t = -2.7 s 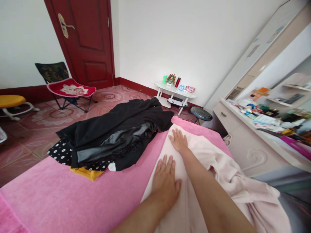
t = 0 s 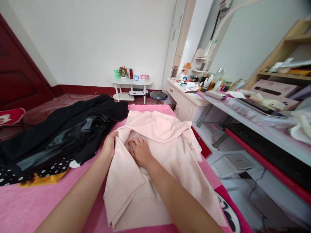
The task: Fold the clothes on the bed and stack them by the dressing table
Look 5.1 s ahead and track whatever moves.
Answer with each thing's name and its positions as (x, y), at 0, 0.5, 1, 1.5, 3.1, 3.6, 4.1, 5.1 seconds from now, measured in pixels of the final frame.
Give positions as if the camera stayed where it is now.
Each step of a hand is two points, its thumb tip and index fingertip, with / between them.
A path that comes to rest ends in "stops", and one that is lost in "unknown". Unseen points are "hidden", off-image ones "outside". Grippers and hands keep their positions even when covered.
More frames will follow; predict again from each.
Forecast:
pale pink sweatshirt: (156, 157) (156, 156) (156, 154) (152, 152) (161, 144) (163, 143) (151, 152) (155, 150)
left hand: (119, 133)/(121, 133) (124, 131)/(125, 131) (133, 148)/(137, 146) (130, 150)/(134, 144) (137, 152)/(138, 142) (138, 154)/(142, 143) (113, 145)/(116, 138) (127, 136)/(127, 130)
right hand: (128, 150)/(129, 144) (134, 145)/(140, 136) (158, 138)/(164, 132) (143, 140)/(145, 139) (164, 126)/(165, 122) (175, 106)/(178, 106) (120, 180)/(115, 172) (144, 153)/(141, 149)

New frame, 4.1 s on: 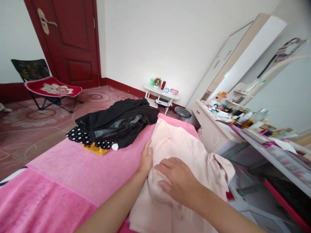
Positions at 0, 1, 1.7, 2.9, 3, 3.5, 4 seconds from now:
pale pink sweatshirt: (179, 166) (180, 165) (179, 167) (181, 166) (181, 163) (179, 157) (179, 160)
left hand: (150, 145)/(152, 140) (159, 142)/(160, 136) (169, 130)/(167, 124) (157, 163)/(161, 159) (157, 162)/(162, 159) (156, 161)/(161, 160) (153, 151)/(156, 151)
right hand: (161, 179)/(156, 170) (173, 164)/(171, 159) (177, 164)/(174, 161) (177, 147)/(174, 144) (169, 142)/(167, 139) (159, 128)/(163, 128) (163, 122)/(164, 122)

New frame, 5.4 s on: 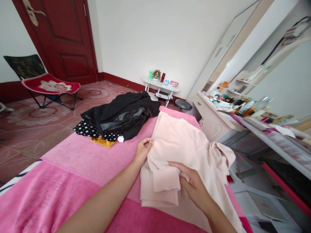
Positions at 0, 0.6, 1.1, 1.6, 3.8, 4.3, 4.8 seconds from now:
pale pink sweatshirt: (179, 159) (182, 155) (180, 148) (178, 150) (190, 158) (188, 158) (186, 158)
left hand: (155, 143)/(154, 141) (154, 157)/(159, 155) (165, 119)/(161, 112) (168, 114)/(167, 114) (180, 150)/(184, 142) (164, 149)/(166, 142) (163, 149)/(165, 142)
right hand: (178, 174)/(169, 166) (166, 146)/(165, 137) (164, 146)/(164, 137) (165, 145)/(164, 136) (169, 146)/(167, 139) (215, 155)/(215, 149) unknown

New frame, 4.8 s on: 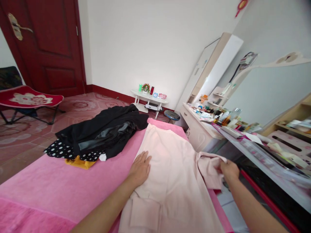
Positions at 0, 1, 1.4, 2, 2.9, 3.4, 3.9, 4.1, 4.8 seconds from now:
pale pink sweatshirt: (170, 173) (166, 174) (168, 178) (161, 175) (156, 166) (156, 161) (154, 163) stops
left hand: (149, 165)/(151, 157) (147, 166)/(155, 157) (156, 134)/(158, 134) (151, 116)/(155, 116) (154, 130)/(153, 129) (160, 135)/(160, 132) (159, 133)/(157, 130) (159, 134)/(157, 132) (168, 141)/(166, 136)

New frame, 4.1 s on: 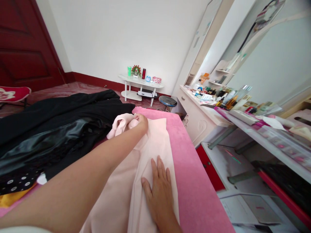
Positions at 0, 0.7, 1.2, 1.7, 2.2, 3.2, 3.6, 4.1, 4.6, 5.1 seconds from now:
pale pink sweatshirt: (142, 167) (143, 167) (137, 183) (137, 183) (136, 188) (134, 187) (136, 177) (139, 175) (139, 185) (137, 195)
left hand: (146, 128)/(144, 124) (159, 136)/(157, 128) (139, 190)/(142, 168) outside outside outside (115, 155)/(115, 143) (129, 112)/(131, 113) outside outside
right hand: (145, 178)/(152, 160) (145, 178)/(150, 161) (143, 185)/(149, 166) outside outside (135, 213)/(141, 185) (138, 201)/(143, 178) (139, 201)/(144, 179) (174, 193)/(169, 177) (165, 219)/(167, 188)

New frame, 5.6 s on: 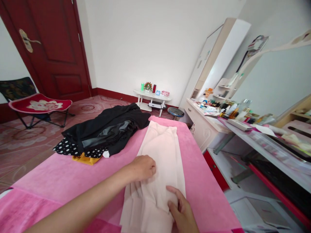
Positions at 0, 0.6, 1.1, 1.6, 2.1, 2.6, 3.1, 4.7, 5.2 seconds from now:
pale pink sweatshirt: (159, 168) (160, 158) (161, 155) (162, 153) (162, 155) (162, 155) (162, 155) hidden hidden
left hand: (154, 169)/(155, 173) (166, 154)/(165, 144) (165, 152)/(164, 142) (161, 148)/(159, 140) stops
right hand: (169, 199)/(167, 187) (174, 161)/(172, 160) (164, 131)/(164, 132) (158, 129)/(159, 130) (157, 128)/(154, 128) (161, 131)/(162, 126) (166, 137)/(168, 133) unknown

